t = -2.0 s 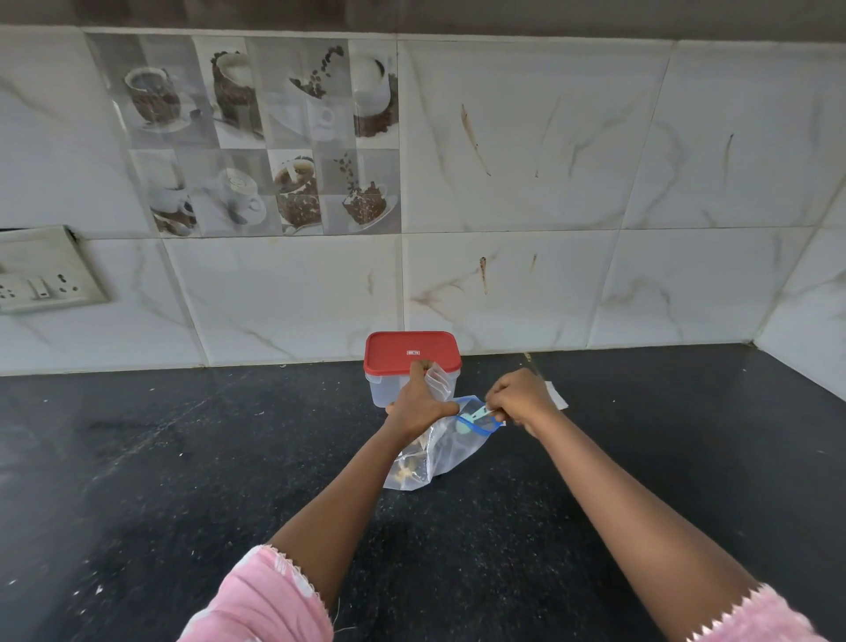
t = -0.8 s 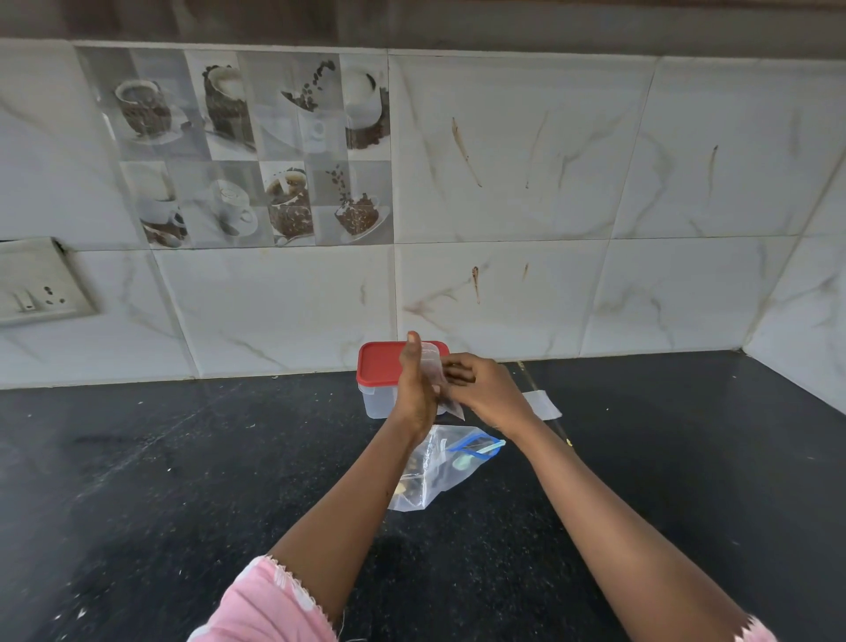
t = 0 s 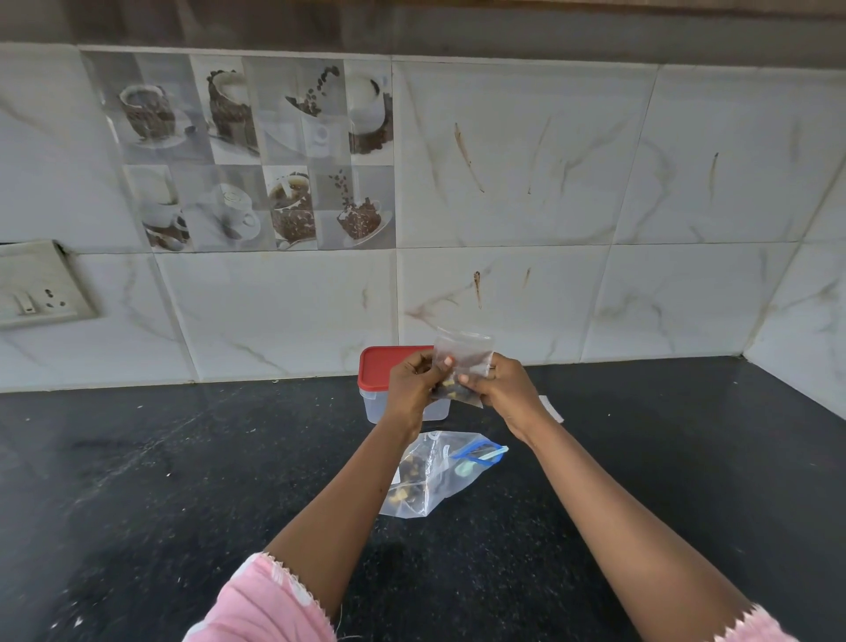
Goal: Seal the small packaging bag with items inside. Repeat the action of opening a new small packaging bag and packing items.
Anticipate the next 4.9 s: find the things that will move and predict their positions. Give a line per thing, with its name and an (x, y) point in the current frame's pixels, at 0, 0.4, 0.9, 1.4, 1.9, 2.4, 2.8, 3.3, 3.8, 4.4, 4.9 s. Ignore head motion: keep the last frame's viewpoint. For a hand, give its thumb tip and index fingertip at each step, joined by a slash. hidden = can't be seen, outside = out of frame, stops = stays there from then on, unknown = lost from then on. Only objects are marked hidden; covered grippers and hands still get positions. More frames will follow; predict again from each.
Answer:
small clear zip bag: (461, 367) (467, 369) (471, 375) (477, 392) (475, 399) (459, 396) (450, 399) (464, 403) (534, 387) (606, 450) (616, 452)
small clear zip bag: hidden hidden hidden hidden hidden hidden hidden hidden hidden (530, 406) (550, 404)
left hand: (449, 361)/(452, 361) (444, 359)/(447, 356) (457, 357)/(462, 355) (470, 366)/(474, 366) (464, 370)/(472, 372) (445, 374)/(447, 375) (444, 375)/(443, 372) (462, 382)/(465, 382) (514, 369)/(520, 370) (596, 433)/(596, 433) (545, 418)/(533, 403)
right hand: (457, 378)/(456, 363) (474, 372)/(471, 363) (480, 372)/(473, 363) (482, 368)/(484, 363) (489, 374)/(488, 370) (490, 382)/(488, 380) (471, 379)/(466, 377) (477, 386)/(479, 383) (551, 380)/(556, 374) (628, 445)/(625, 441) (588, 414)/(589, 413)

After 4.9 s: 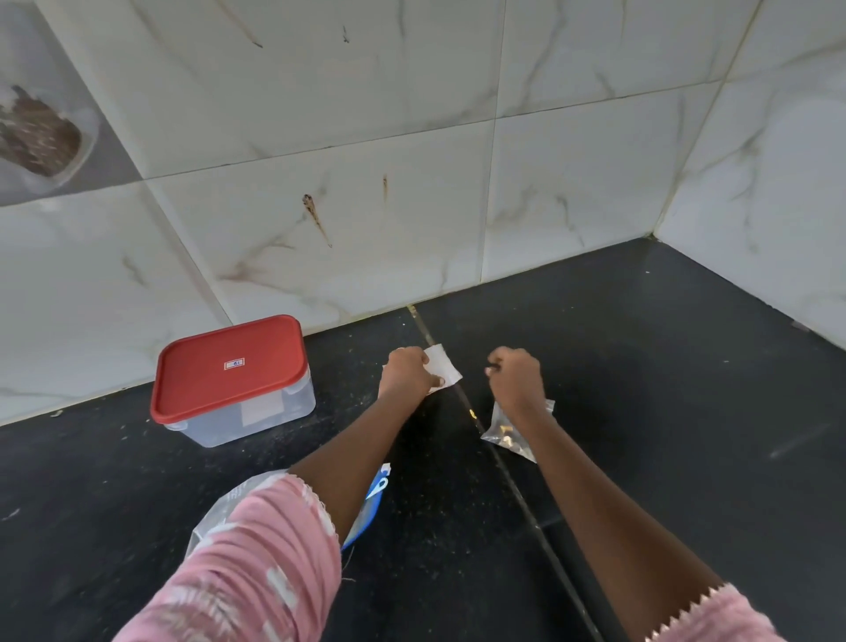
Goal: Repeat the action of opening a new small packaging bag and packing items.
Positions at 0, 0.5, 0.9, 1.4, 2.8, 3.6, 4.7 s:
small clear zip bag: (440, 367) (431, 370) (436, 380) (384, 361) (315, 402) (296, 436) (308, 434)
left hand: (439, 380)/(424, 361) (425, 370)/(419, 371) (418, 370)/(420, 375) (387, 351)/(387, 354) (357, 425)/(333, 334) (349, 439)/(320, 358) (347, 445)/(329, 378)
right hand: (489, 367)/(490, 362) (451, 368)/(457, 365) (465, 367)/(467, 367) (385, 373)/(390, 365) (340, 366)/(330, 376) (320, 377)/(306, 387) (342, 422)/(331, 408)

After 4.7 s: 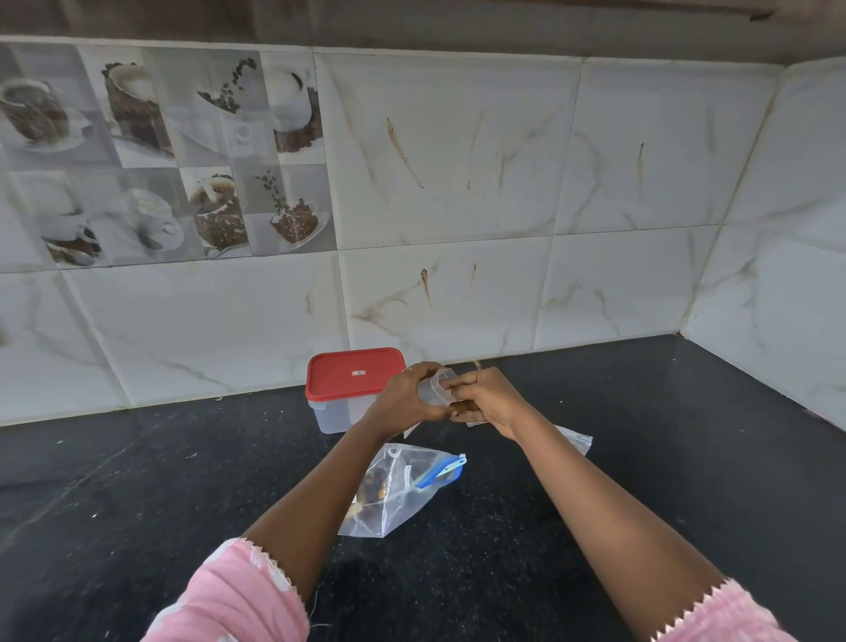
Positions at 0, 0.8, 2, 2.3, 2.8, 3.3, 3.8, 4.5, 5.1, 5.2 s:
large clear bag with blue zipper: (397, 486) (397, 486) (379, 491) (378, 495) (374, 492) (384, 474) (384, 478) (405, 488) (411, 484) (411, 484)
small mint green spoon: (436, 474) (428, 471) (388, 483) (388, 493) (380, 478) (381, 478) (379, 483) (454, 481) (501, 450) (507, 415)
small clear zip bag: (438, 390) (436, 426) (420, 409) (404, 404) (308, 498) (314, 439) (405, 405) (455, 430) (447, 408) (445, 405)
left hand: (454, 410)/(443, 370) (442, 450)/(430, 415) (420, 429)/(409, 412) (404, 425)/(401, 394) (325, 492)/(319, 494) (339, 445)/(341, 440) (417, 434)/(397, 385) (457, 458)/(451, 407) (466, 436)/(443, 388) (468, 434)/(439, 384)
right hand: (451, 396)/(442, 390) (443, 448)/(443, 450) (406, 453)/(418, 470) (385, 473)/(384, 450) (381, 483)/(378, 456) (387, 474)/(384, 469) (391, 477)/(383, 471) (475, 487)/(464, 482) (534, 452)/(520, 447) (538, 422)/(525, 417)

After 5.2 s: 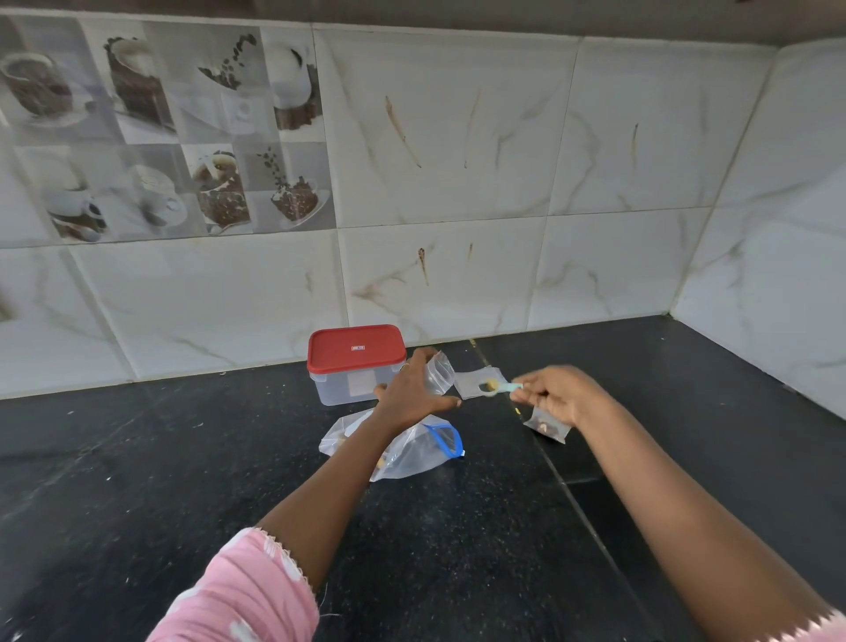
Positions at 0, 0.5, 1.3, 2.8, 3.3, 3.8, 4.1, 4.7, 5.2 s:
large clear bag with blue zipper: (407, 447) (407, 447) (407, 447) (368, 438) (396, 424) (398, 427) (403, 439) (406, 425) (408, 427)
small mint green spoon: (500, 387) (454, 351) (492, 413) hidden hidden (389, 430) (390, 432) (444, 416) (473, 406)
small clear zip bag: (440, 375) (440, 362) (463, 401) (296, 418) (328, 382) (359, 363) (433, 369) stops
left hand: (462, 401)/(435, 355) (465, 383)/(433, 341) (460, 424)/(456, 381) (317, 420)/(336, 423) (343, 375)/(353, 376) (376, 381)/(350, 354) (440, 394)/(425, 353) (434, 381)/(416, 342) (437, 385)/(417, 346)
right hand: (528, 390)/(515, 386) (476, 347)/(461, 342) (517, 402)/(499, 404) unknown

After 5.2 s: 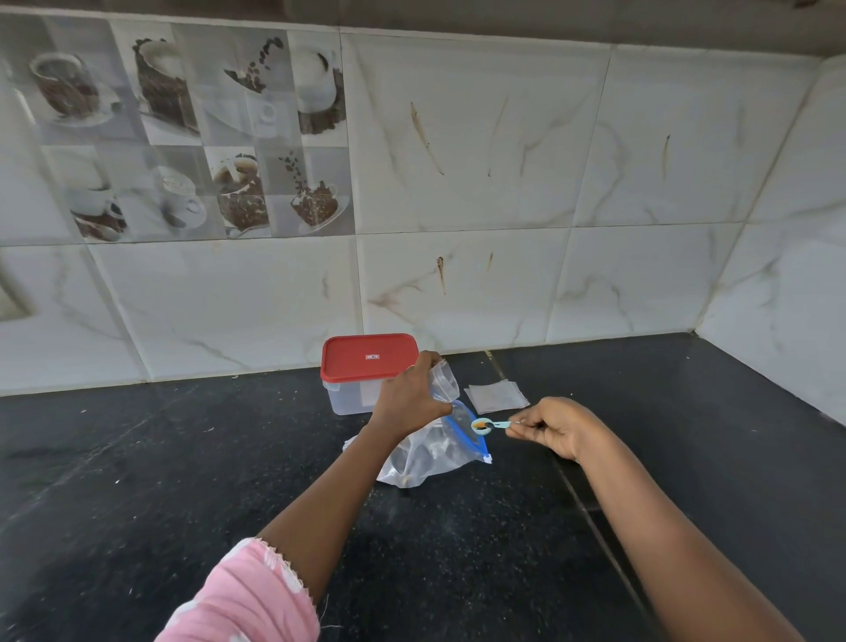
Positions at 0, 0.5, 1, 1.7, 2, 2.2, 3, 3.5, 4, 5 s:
large clear bag with blue zipper: (430, 449) (430, 449) (430, 449) (430, 449) (430, 449) (430, 449) (403, 429) (414, 428) (425, 434) (431, 429)
small mint green spoon: (492, 425) (454, 374) (434, 366) (488, 428) (449, 435) (417, 454) (411, 432) (416, 441) (413, 436) (455, 413)
small clear zip bag: (444, 383) (435, 384) (425, 380) (471, 397) (458, 390) (433, 377) (325, 457) (371, 437) (399, 386) (429, 384)
left hand: (455, 401)/(435, 359) (455, 408)/(428, 368) (456, 394)/(423, 365) (478, 425)/(458, 379) (459, 409)/(446, 374) (431, 398)/(423, 358) (338, 452)/(320, 446) (384, 433)/(379, 416) (421, 398)/(395, 365) (433, 393)/(420, 370)
right hand: (529, 428)/(510, 425) (480, 377)/(470, 370) (473, 380)/(437, 358) (508, 425)/(489, 419) (482, 434)/(460, 433) (453, 440)/(439, 445) (432, 405)/(424, 417) (425, 441)/(422, 444) (424, 426)/(417, 420) (481, 409)/(474, 400)

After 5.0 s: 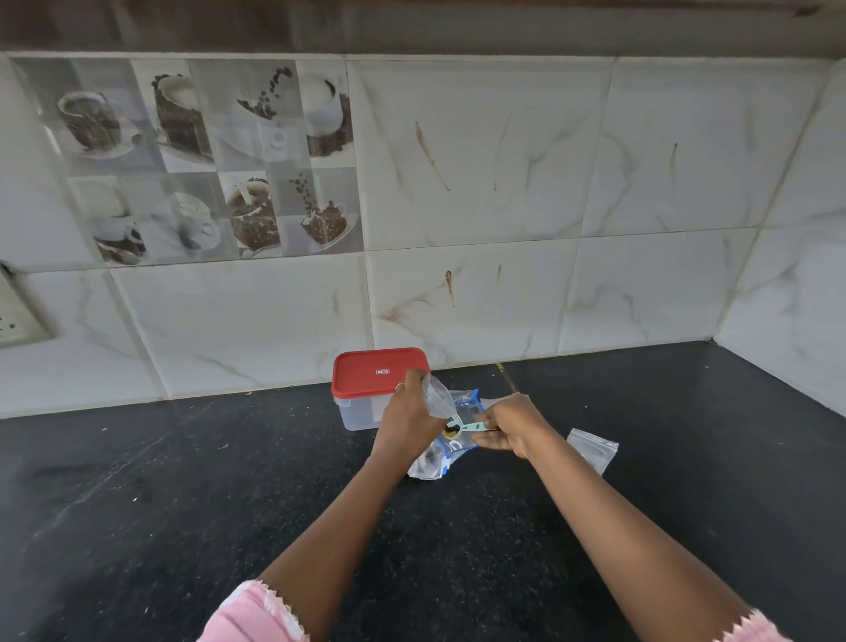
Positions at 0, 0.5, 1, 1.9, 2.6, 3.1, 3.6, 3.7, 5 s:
large clear bag with blue zipper: (440, 446) (437, 452) (437, 452) (437, 452) (430, 451) (447, 457) (451, 457) (450, 457) (463, 463)
small mint green spoon: (465, 428) (490, 413) (452, 398) (448, 430) (428, 464) (445, 469) (467, 463) (466, 464) (506, 451)
small clear zip bag: (439, 400) (441, 407) (437, 405) (430, 403) (376, 411) (385, 471) (385, 446) (381, 445) (479, 424)
left hand: (442, 409)/(430, 386) (453, 418)/(427, 385) (455, 416)/(425, 388) (445, 413)/(422, 390) (388, 414)/(374, 396) (398, 465)/(392, 454) (395, 436)/(387, 427) (390, 435)/(378, 425) (493, 444)/(478, 407)
right hand: (492, 424)/(485, 414) (519, 410)/(505, 411) (478, 390)/(456, 389) (463, 421)/(448, 428) (449, 456)/(445, 441) (453, 459)/(451, 461) (457, 460)/(458, 461) (454, 459)/(455, 465) (533, 456)/(519, 451)

